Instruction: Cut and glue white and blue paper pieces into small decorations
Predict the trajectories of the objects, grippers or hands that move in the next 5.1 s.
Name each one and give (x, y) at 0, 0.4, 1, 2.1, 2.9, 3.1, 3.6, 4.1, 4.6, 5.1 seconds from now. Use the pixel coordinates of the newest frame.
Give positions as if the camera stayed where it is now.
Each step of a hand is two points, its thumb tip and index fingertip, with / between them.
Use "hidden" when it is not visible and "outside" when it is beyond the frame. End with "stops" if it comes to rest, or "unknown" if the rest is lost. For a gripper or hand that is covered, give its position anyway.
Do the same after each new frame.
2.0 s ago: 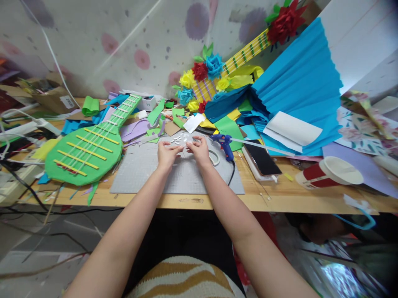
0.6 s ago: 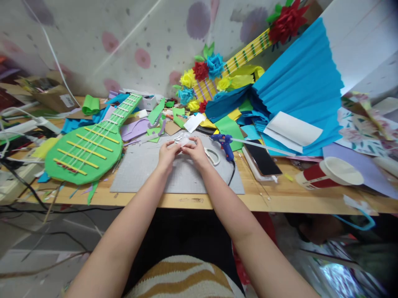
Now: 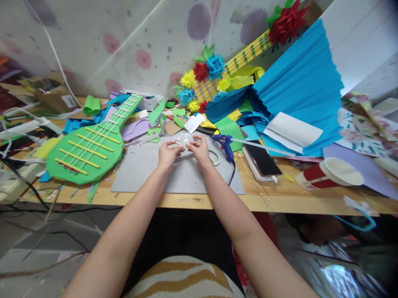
white-handled scissors: (212, 156) (212, 156) (212, 156) (212, 156) (212, 156) (212, 156) (201, 152) (196, 150) (180, 154) (181, 154)
small rolled white paper piece: (185, 146) (185, 145) (184, 145) (182, 147) (184, 147) (178, 148) (176, 150) (171, 148) stops
left hand: (184, 146)/(176, 143) (184, 145)/(170, 144) (184, 144)/(170, 144) (181, 146)/(173, 143) (182, 147)/(169, 145) (178, 146)/(165, 146) (174, 146)/(162, 147) (167, 145)/(158, 148) stops
right hand: (186, 143)/(193, 138) (187, 143)/(193, 138) (183, 147)/(190, 138) (184, 147)/(190, 139) (184, 146)/(190, 139) (189, 144)/(192, 139) (202, 159)/(209, 152) (194, 159)/(201, 149) (179, 164)/(187, 153) (179, 162)/(188, 154)

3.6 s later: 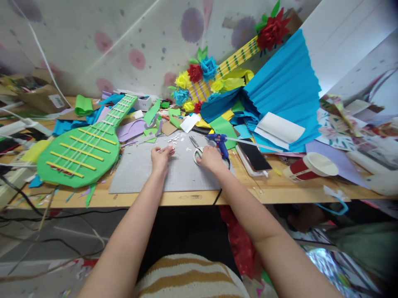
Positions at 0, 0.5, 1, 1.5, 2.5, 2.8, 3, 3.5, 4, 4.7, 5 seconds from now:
white-handled scissors: (198, 151) (194, 150) (180, 153) (181, 154) (198, 157) stops
blue hot glue gun: (220, 142) (220, 142) (220, 142) (220, 142) (218, 140) (218, 140) (218, 140) (209, 143) (199, 146) (197, 144) (200, 141)
left hand: (172, 146)/(159, 148) (165, 145)/(155, 149) (165, 147)/(155, 150) (165, 145)/(155, 150) (175, 146)/(165, 147) (177, 149)/(168, 147) (178, 150)/(169, 148) (179, 150)/(171, 148) stops
right hand: (199, 158)/(205, 151) (192, 159)/(197, 148) (177, 163)/(185, 153) (177, 161)/(185, 154) (208, 151)/(211, 152) (216, 147)/(223, 143) (213, 143)/(216, 144) unknown

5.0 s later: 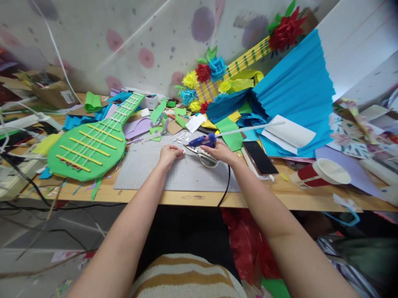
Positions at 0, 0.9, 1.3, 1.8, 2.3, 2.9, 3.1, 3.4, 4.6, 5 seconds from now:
blue hot glue gun: (205, 141) (204, 144) (215, 141) (221, 142) stops
left hand: (185, 150)/(178, 148) (185, 150)/(178, 148) (184, 149)/(176, 148) (181, 146)/(174, 146) (180, 145)/(172, 146) (178, 145)/(167, 146) (179, 145)/(167, 146) (178, 145)/(166, 146) (178, 142)/(169, 143) (184, 148)/(170, 142)
right hand: (201, 147)/(204, 150) (200, 150)/(202, 150) (210, 147)/(212, 152) (216, 145)/(221, 145) (189, 155)/(191, 155) (181, 152)/(180, 153) (181, 152)/(179, 153) (180, 153)/(180, 154) (183, 152)/(182, 154) (184, 152)/(182, 154)

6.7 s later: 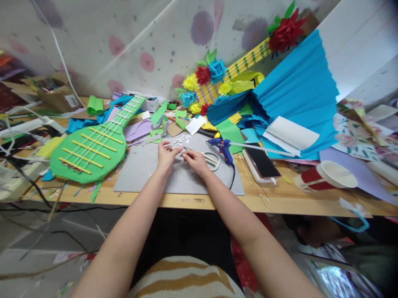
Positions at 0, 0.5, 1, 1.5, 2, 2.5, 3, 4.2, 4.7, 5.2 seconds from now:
left hand: (182, 148)/(169, 143) (180, 147)/(169, 144) (175, 141)/(170, 144) (180, 145)/(170, 144) (184, 150)/(170, 144) (182, 150)/(170, 145) (178, 148)/(167, 144) stops
right hand: (183, 155)/(182, 159) (184, 155)/(183, 160) (184, 155)/(182, 158) (183, 155)/(182, 158) (184, 155)/(182, 157) (182, 155)/(181, 156) (242, 163)/(239, 161) (267, 164)/(259, 155) (270, 161)/(264, 152) (269, 160)/(267, 150)

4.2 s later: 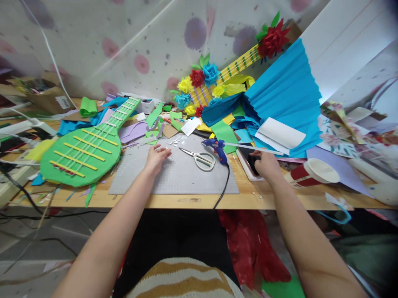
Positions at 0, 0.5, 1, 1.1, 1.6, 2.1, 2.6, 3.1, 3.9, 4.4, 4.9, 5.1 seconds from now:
white-handled scissors: (199, 158) (199, 158) (199, 158) (199, 158) (199, 158) (199, 158) (199, 158) (199, 158) (201, 152) (195, 149) (177, 155) (175, 153)
thin white paper strip: hidden hidden hidden hidden hidden hidden hidden hidden hidden (172, 142) (177, 152) (175, 152)
left hand: (170, 149)/(161, 145) (172, 148)/(162, 143) (171, 149)/(162, 143) (171, 149)/(162, 143) (172, 148)/(162, 142) (170, 147)/(160, 140) (174, 150)/(174, 133) unknown
right hand: (259, 163)/(252, 155) (262, 160)/(257, 152) (261, 159)/(259, 150) (261, 159)/(258, 150) (261, 159)/(259, 150) (256, 162)/(251, 160) (217, 154)/(221, 149) (211, 149)/(212, 146) (200, 162)/(203, 158) (196, 157)/(199, 152) (183, 166)/(189, 152) (182, 166)/(187, 153)

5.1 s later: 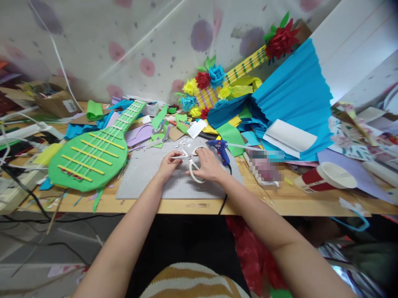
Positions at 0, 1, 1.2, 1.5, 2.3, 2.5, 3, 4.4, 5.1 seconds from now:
white-handled scissors: (191, 161) (190, 161) (190, 161) (192, 160) (203, 152) stops
thin white paper strip: (183, 156) (182, 157) (183, 156) (182, 156) (180, 147) (182, 143) hidden hidden hidden
left hand: (185, 159)/(182, 156) (183, 156)/(181, 156) (184, 157)/(182, 155) (184, 157)/(183, 156) (179, 148)/(179, 148) (181, 144)/(182, 143) (169, 141)/(172, 135) (178, 142)/(175, 145) (149, 142)/(148, 141)
right hand: (190, 170)/(195, 156) (191, 166)/(194, 160) (192, 166)/(194, 160) (192, 165)/(195, 160) (202, 157)/(207, 155) (203, 157)/(206, 155) (203, 158)/(206, 156) (202, 158)/(206, 156) (201, 163)/(206, 157)

